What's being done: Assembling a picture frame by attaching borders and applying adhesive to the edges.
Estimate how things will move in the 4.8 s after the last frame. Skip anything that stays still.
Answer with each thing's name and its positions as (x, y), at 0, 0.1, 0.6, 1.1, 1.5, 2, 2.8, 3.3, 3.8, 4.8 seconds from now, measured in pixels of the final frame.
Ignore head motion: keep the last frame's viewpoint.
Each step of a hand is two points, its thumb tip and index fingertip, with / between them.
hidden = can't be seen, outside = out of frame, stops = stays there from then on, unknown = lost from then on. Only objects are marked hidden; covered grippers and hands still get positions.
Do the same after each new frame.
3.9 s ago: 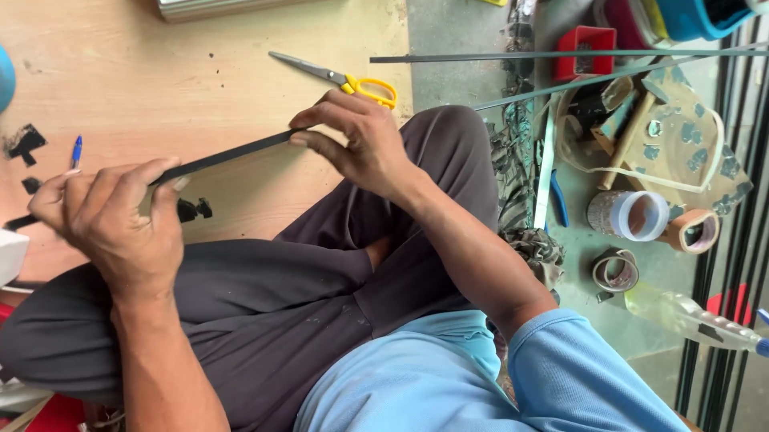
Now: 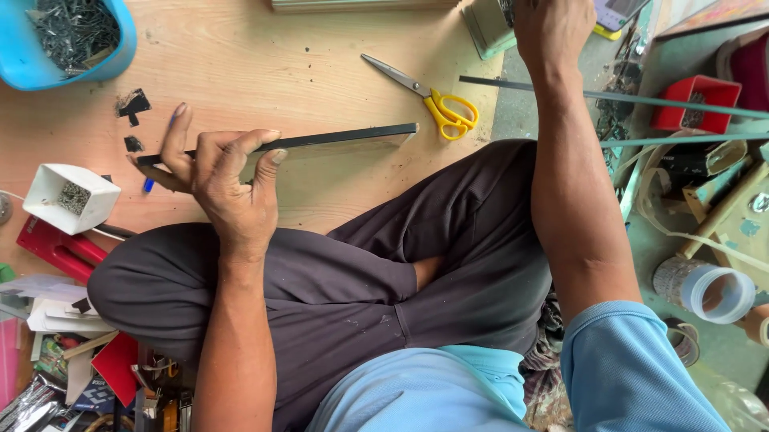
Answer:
colourful picture panel: (306, 144) (308, 146) (311, 151) (309, 151) (313, 152) (311, 158) (280, 156) (285, 153) (269, 152) (319, 138)
short black border strip: (288, 142) (287, 142) (292, 143) (290, 144) (296, 144) (296, 146) (267, 139) (277, 138) (269, 141) (307, 128)
left hand: (291, 148)/(278, 138) (292, 147)/(279, 136) (296, 152)/(286, 137) (295, 147)/(286, 136) (298, 149)/(289, 134) (294, 143)/(286, 136) (286, 138)/(280, 131) (289, 143)/(281, 129) (300, 140)/(290, 136) (302, 139)/(295, 137)
right hand: outside outside outside outside outside (493, 12)/(499, 20) (280, 134)/(278, 126) (297, 133)/(288, 124) (296, 143)/(282, 131) (519, 169)/(537, 137)

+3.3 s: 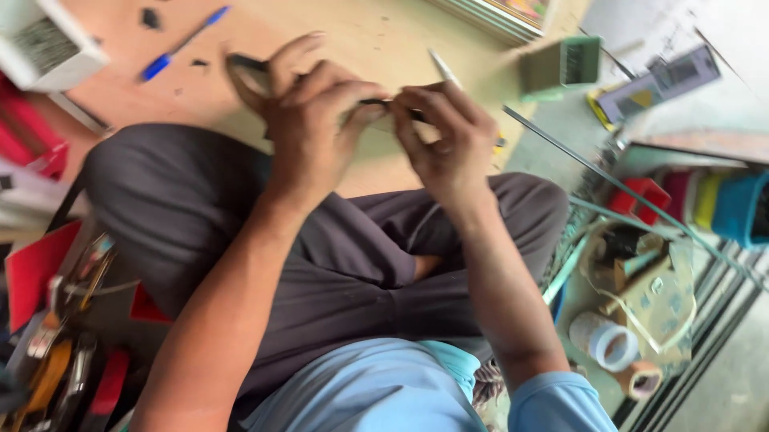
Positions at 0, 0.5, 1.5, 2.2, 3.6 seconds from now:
colourful picture panel: (375, 122) (362, 114) (405, 121) (392, 117) (398, 134)
short black border strip: (375, 103) (367, 103) (400, 106) (394, 98) (397, 116)
right hand: (400, 108)/(402, 96) (396, 118)/(397, 101) (553, 220)/(585, 200) (501, 353)/(495, 344) (508, 297)/(522, 279)

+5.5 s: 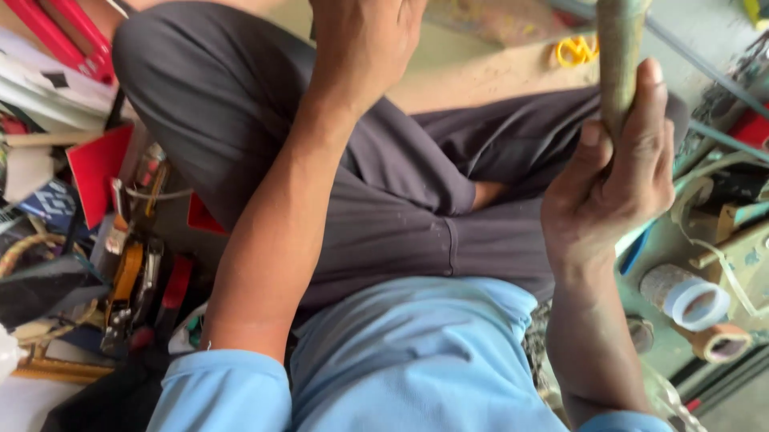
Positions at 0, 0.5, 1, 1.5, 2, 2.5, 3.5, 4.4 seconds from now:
colourful picture panel: hidden hidden hidden (515, 30) (478, 25) (439, 19) (446, 24) (423, 12)
long black border strip: (709, 70) (709, 70) (709, 70) (709, 70) (709, 70) outside (748, 128) (686, 131)
wooden-handled hammer: (619, 54) (580, 54) (703, 204) (605, 278) stops
right hand: (593, 126)/(621, 79) (587, 121)/(602, 74) (670, 238)/(690, 235) (652, 187)/(670, 180) (622, 34)/outside (609, 41)/(603, 30) (626, 30)/outside outside/(764, 67)

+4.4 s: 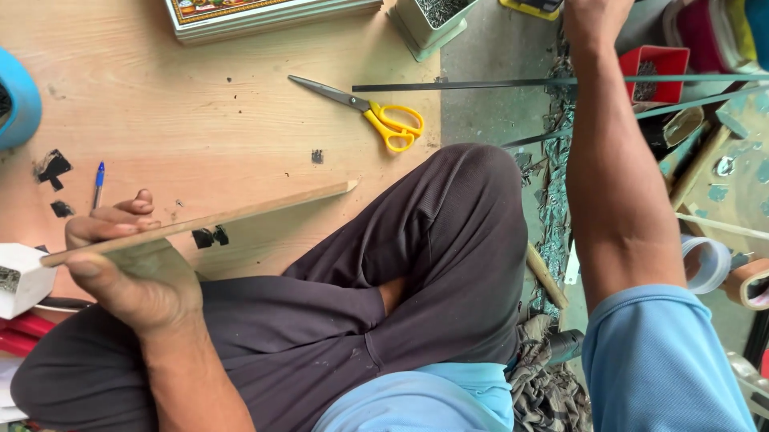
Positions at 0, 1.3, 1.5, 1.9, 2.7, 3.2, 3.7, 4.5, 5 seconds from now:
colourful picture panel: (204, 224) (233, 235) (239, 226) (234, 231) (248, 238) (179, 272) (147, 285) (243, 227) (220, 242)
long black border strip: (559, 82) (562, 88) (549, 97) (568, 168) (536, 191) (380, 203) (317, 218) (439, 169) (459, 167)
left hand: (83, 269)/(129, 241) (105, 245)/(110, 239) (108, 242)/(119, 240) (100, 241)/(126, 247) (119, 241)/(133, 241) (38, 353)/(79, 201) (63, 358)/(92, 201) (65, 243)/(132, 236) (49, 247)/(103, 233)
right hand: outside (404, 109)/(397, 93) (400, 106)/(388, 86) (416, 182)/(402, 168) (358, 210)/(344, 189) (220, 250)/(196, 232) (137, 263)/(120, 247) (304, 199)/(267, 193) (329, 193)/(309, 194)

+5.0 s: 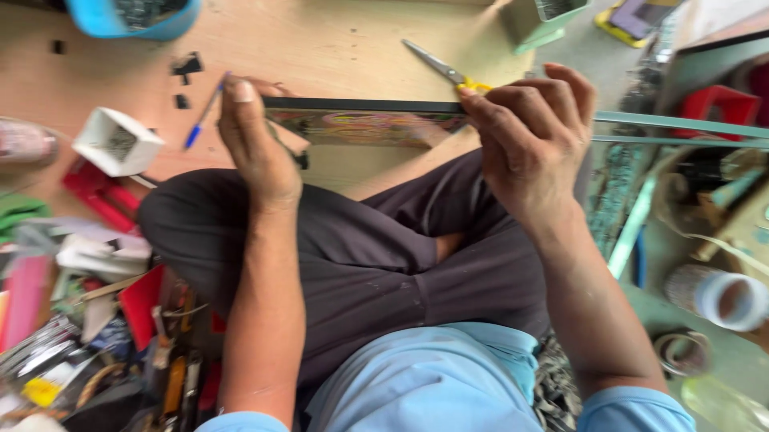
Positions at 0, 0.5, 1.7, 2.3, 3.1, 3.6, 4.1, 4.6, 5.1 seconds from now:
colourful picture panel: (367, 127) (432, 125) (434, 117) (437, 121) (316, 115) (306, 113) (300, 118) (298, 125) (295, 122)
long black border strip: (601, 116) (618, 120) (713, 97) (680, 106) (555, 105) (502, 103) (457, 102) (478, 112) (457, 103)
yellow-handled scissors: (457, 78) (457, 78) (457, 78) (457, 78) (457, 78) (457, 78) (457, 78) (447, 60) (488, 207)
left hand: (237, 88)/(270, 97) (425, 72)/(451, 46) (438, 78)/(453, 61) (443, 86)/(462, 67) (465, 110)/(471, 95) (463, 106)/(457, 86) (449, 105)/(448, 90) (454, 109)/(446, 102) (457, 100)/(449, 94)
right hand: (478, 107)/(467, 98) (483, 109)/(471, 102) (694, 229)/(681, 221) (608, 223)/(617, 220) (522, 182)/(562, 148) (497, 115)/(512, 97) (468, 93)/(479, 85) (455, 106)/(453, 97) (488, 263)/(471, 255)

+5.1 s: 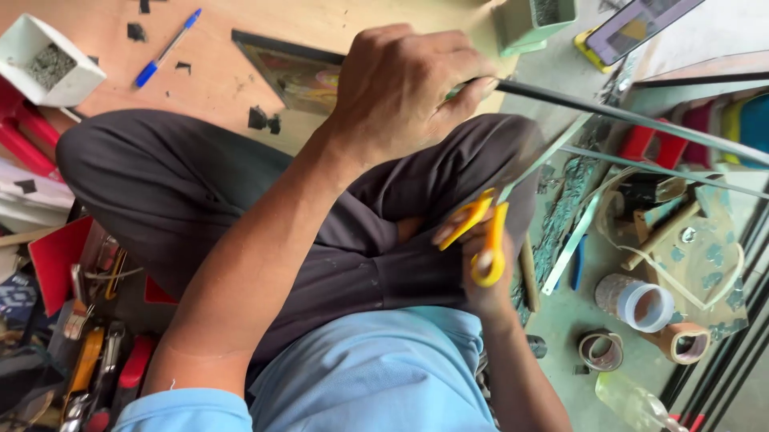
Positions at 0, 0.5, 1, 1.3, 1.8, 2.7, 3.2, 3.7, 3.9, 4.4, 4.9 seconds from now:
colourful picture panel: (310, 82) (310, 84) (314, 82) (306, 84) (308, 91) (318, 85) (295, 79) (396, 104) (396, 105) (392, 105) (392, 99)
long black border strip: (517, 89) (532, 100) (682, 81) stops
short black border strip: hidden hidden (334, 66) (329, 68) (336, 68) (342, 69) (302, 71) (387, 97) stops
yellow-handled scissors: (499, 202) (481, 142) (487, 155) (491, 62) (414, 19) (457, 66) stops
left hand: (494, 87)/(485, 79) (495, 88)/(483, 82) (492, 103)/(487, 88) (481, 107)/(484, 89) (495, 75)/(513, 49) (531, 90)/(544, 22) (461, 83)/(464, 67) (372, 95)/(357, 80) (379, 101)/(364, 84) (388, 115)/(364, 89) (392, 107)/(366, 80)
right hand: (491, 258)/(467, 248) (448, 219)/(456, 170) (460, 194)/(467, 176) (481, 108)/(495, 93) (448, 58)/(455, 30) (521, 92)/(507, 77) (465, 109)/(471, 103) (466, 109)/(463, 108) (468, 108)/(463, 108) (468, 109)/(462, 108) (531, 89)/(505, 78)

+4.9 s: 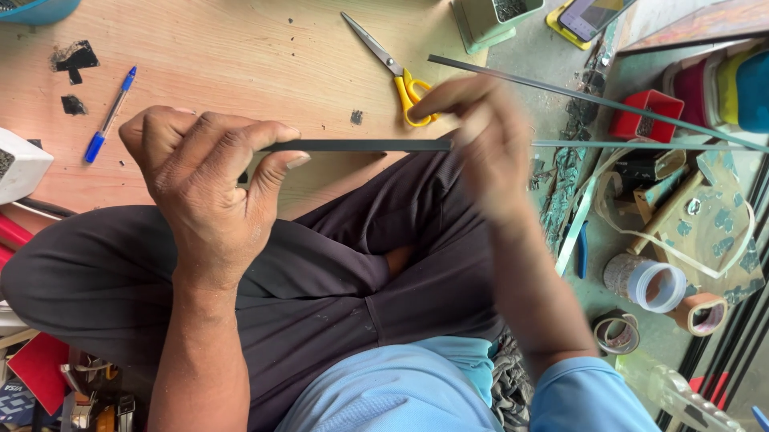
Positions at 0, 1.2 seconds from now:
right hand: (463, 123)/(438, 108) outside

